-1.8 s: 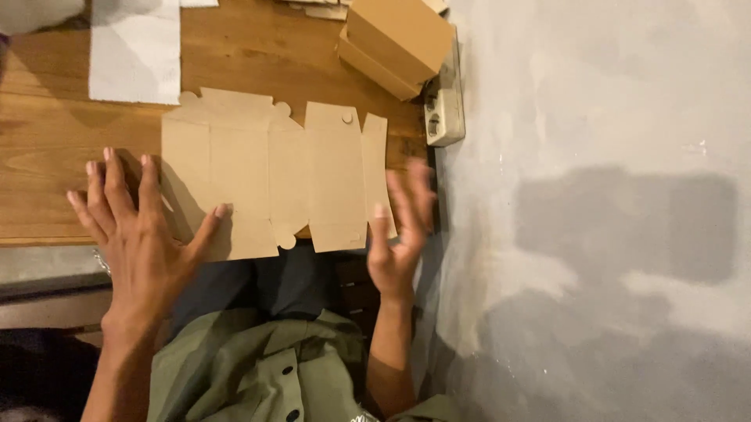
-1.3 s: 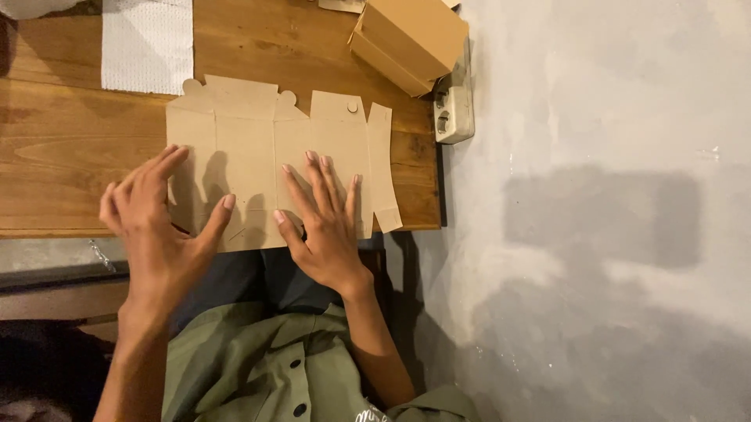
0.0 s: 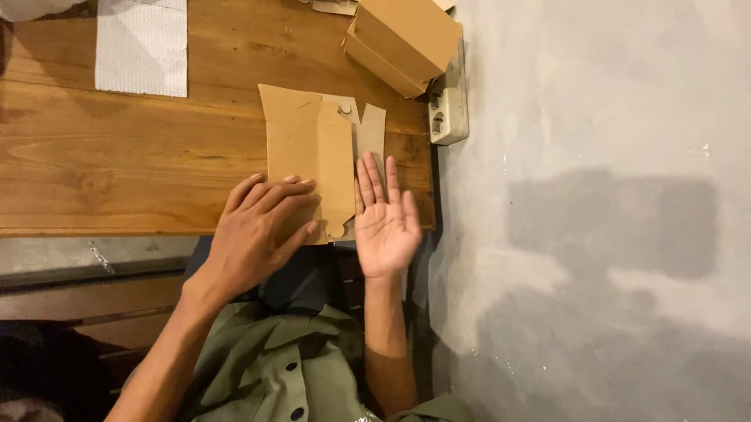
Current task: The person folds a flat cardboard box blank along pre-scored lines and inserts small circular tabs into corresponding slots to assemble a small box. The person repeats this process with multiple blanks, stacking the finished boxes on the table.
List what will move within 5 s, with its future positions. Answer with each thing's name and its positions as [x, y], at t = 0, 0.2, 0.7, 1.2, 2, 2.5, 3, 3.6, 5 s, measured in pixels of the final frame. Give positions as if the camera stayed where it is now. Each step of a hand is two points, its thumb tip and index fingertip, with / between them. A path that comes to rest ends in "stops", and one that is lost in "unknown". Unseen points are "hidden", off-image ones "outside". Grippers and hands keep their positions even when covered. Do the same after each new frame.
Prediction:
left hand: [316, 229]/[316, 199] [309, 224]/[315, 200] [277, 204]/[258, 152] [268, 136]/[234, 81] [271, 201]/[256, 143] [275, 131]/[251, 70] [282, 185]/[262, 125] [274, 140]/[254, 82] [270, 127]/[257, 69]
right hand: [408, 192]/[391, 158] [372, 193]/[384, 155] [313, 193]/[315, 155] stops

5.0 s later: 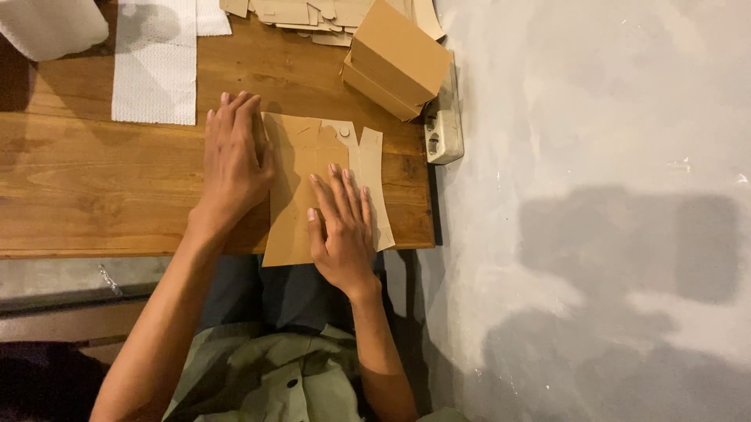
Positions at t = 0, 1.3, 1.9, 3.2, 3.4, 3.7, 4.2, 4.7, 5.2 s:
flat brown cardboard box blank: [320, 188] [322, 186] [318, 185] [274, 187] stops
left hand: [270, 153]/[257, 100] [346, 209]/[308, 140] [341, 210]/[297, 143] [322, 263]/[325, 217] [324, 264]/[326, 217] [322, 251]/[326, 220] [318, 247]/[328, 224] [314, 230]/[319, 210] [336, 261]/[323, 212]
right hand: [310, 211]/[311, 176] [375, 203]/[382, 176] [367, 204]/[369, 180] [371, 207]/[368, 183] [371, 207]/[368, 184] [371, 206]/[365, 186] [368, 206]/[362, 188] [407, 207]/[404, 184] [393, 208]/[383, 190]

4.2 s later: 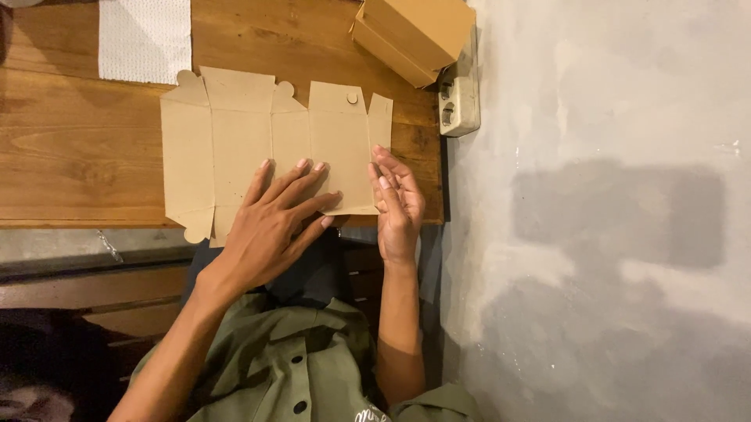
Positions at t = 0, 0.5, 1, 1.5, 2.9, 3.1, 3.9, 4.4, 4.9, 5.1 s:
flat brown cardboard box blank: [279, 152] [276, 153] [282, 156] [297, 143] [303, 142] [304, 140] [310, 134] [308, 142] stops
left hand: [329, 220]/[339, 197] [325, 203]/[329, 182] [347, 236]/[334, 184] [323, 207]/[332, 187] [329, 212]/[358, 178] [328, 212]/[357, 178] [342, 220]/[354, 181] [257, 209]/[215, 163] [264, 224]/[241, 177] [289, 231]/[288, 194]
right hand: [382, 179]/[376, 160] [421, 180]/[419, 156] [407, 181]/[397, 162] [318, 235]/[331, 197] [368, 191]/[384, 171] [365, 169]/[394, 156] [367, 208]/[395, 188] [360, 165]/[381, 158] [362, 197]/[359, 179] [330, 201]/[313, 190]

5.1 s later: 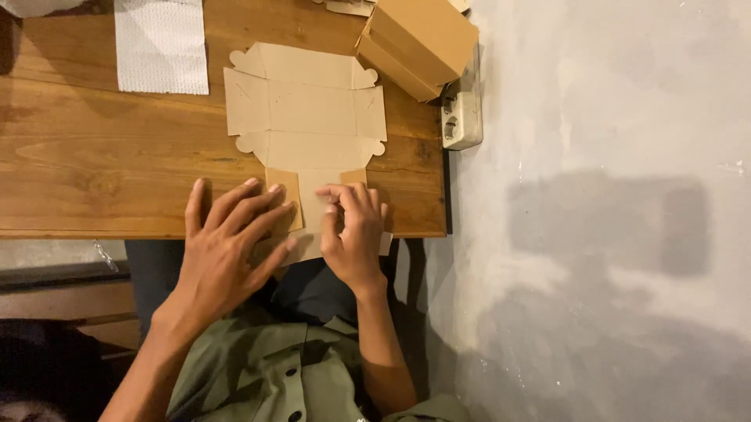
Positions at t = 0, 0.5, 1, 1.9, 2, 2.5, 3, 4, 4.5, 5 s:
flat brown cardboard box blank: [310, 152] [310, 148] [310, 149] [312, 150] [312, 149] [305, 160] [324, 166] [295, 192] [293, 184] [294, 184]
left hand: [292, 240]/[292, 203] [271, 189]/[261, 146] [266, 199]/[261, 150] [267, 176]/[244, 117] [266, 169]/[244, 111] [261, 207]/[265, 196] [232, 188]/[211, 175] [287, 165]/[260, 150] [323, 156]/[317, 135] [320, 161]/[321, 130]
right hand: [334, 210]/[317, 199] [287, 206]/[317, 191] [288, 205]/[317, 191] [288, 206]/[318, 192] [289, 205]/[318, 193] [368, 200]/[350, 189] [437, 200]/[421, 183] [348, 164]/[335, 151] [336, 147]/[349, 133] [337, 113]/[355, 121]

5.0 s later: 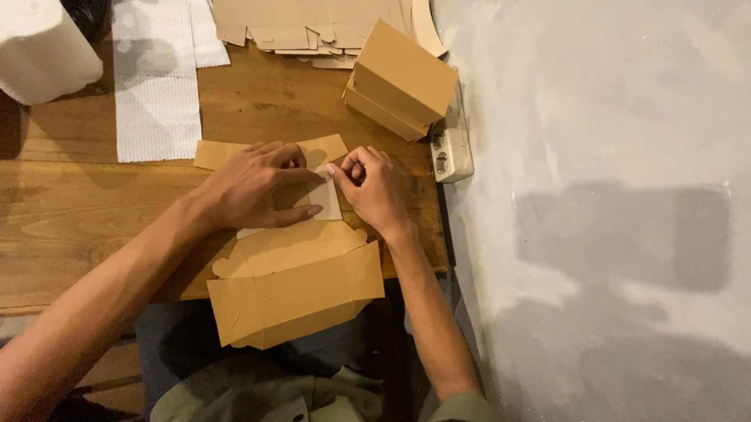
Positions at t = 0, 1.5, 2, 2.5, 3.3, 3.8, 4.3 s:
left hand: [315, 216]/[314, 186] [314, 212]/[317, 186] [315, 212]/[315, 187] [315, 211]/[315, 186] [281, 172]/[285, 153] [226, 195]/[221, 190] [236, 184]/[230, 181]
right hand: [328, 169]/[346, 174] [332, 195]/[347, 159] [330, 218]/[341, 162] [328, 172]/[348, 151] [332, 207]/[344, 161] [309, 181]/[301, 185] [262, 181]/[295, 176]

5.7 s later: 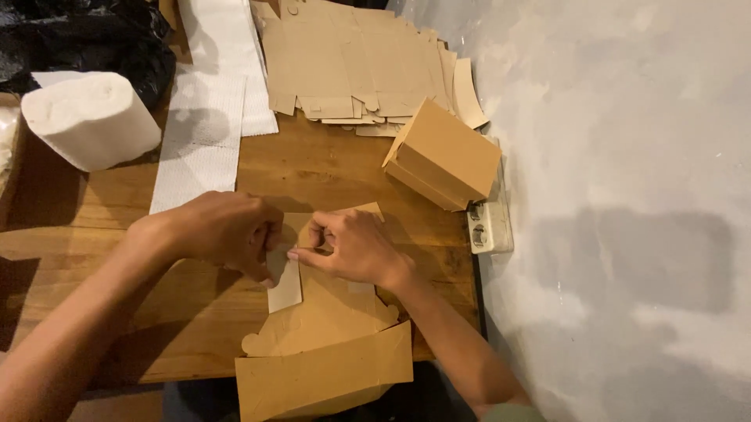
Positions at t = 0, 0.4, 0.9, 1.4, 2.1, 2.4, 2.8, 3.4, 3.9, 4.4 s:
left hand: [264, 290]/[266, 251] [266, 280]/[271, 250] [267, 247]/[258, 238] [270, 295]/[271, 258] [252, 231]/[252, 227] [254, 246]/[256, 235] [250, 248]/[261, 242] [270, 293]/[266, 263] [244, 235]/[248, 226] [262, 265]/[267, 244]

